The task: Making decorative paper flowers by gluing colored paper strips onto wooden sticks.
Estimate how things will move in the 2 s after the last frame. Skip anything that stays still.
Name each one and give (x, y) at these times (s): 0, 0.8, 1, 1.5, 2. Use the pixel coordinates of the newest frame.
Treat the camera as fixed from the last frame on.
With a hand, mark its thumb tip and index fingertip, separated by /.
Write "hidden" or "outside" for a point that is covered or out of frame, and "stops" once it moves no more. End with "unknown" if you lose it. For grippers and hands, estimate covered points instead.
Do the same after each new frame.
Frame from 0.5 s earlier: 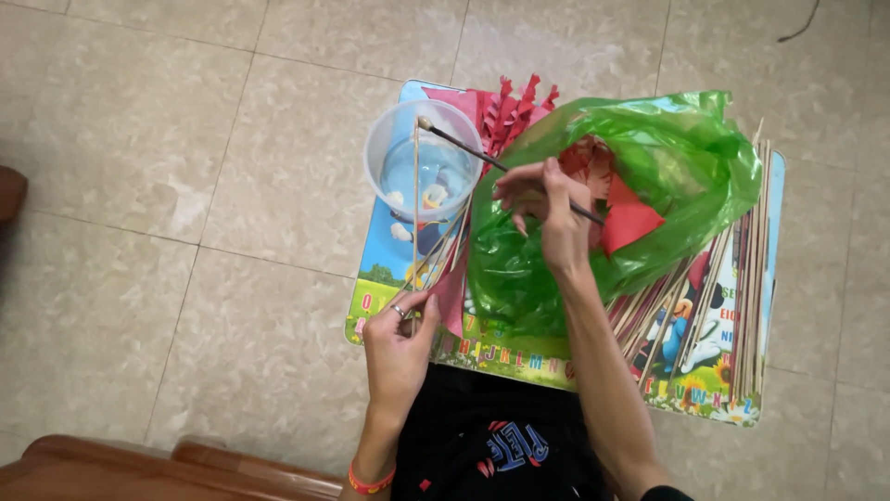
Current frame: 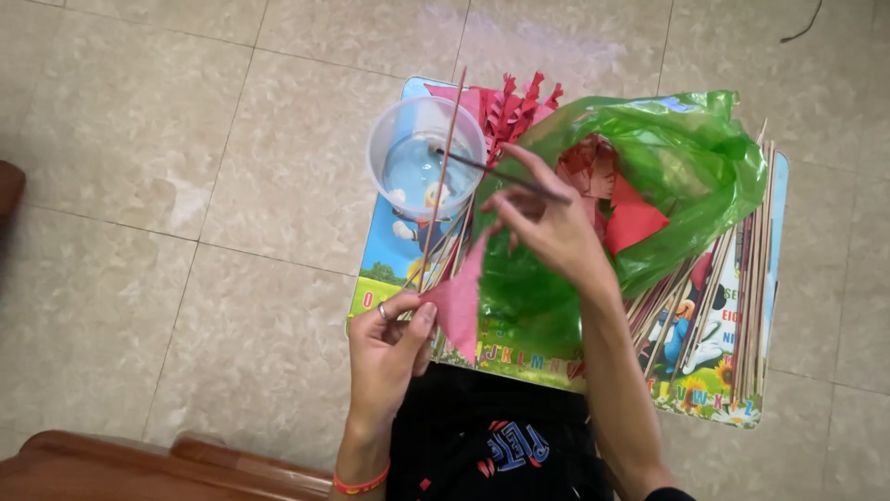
thin wooden stick with red end: (439, 192) (528, 182) (511, 180) (535, 239) (569, 259)
pinkish-red paper triangle: (459, 299) (533, 339) (534, 331) (598, 220) (624, 188)
left hand: (428, 309)/(430, 305) (496, 330)/(497, 328) (491, 326)/(490, 324) (493, 365)/(497, 319) (506, 392)/(511, 336)
right hand: (503, 198)/(502, 155) (548, 331)/(533, 271) (545, 352)/(523, 275) (615, 211)/(620, 177) (668, 177)/(659, 149)

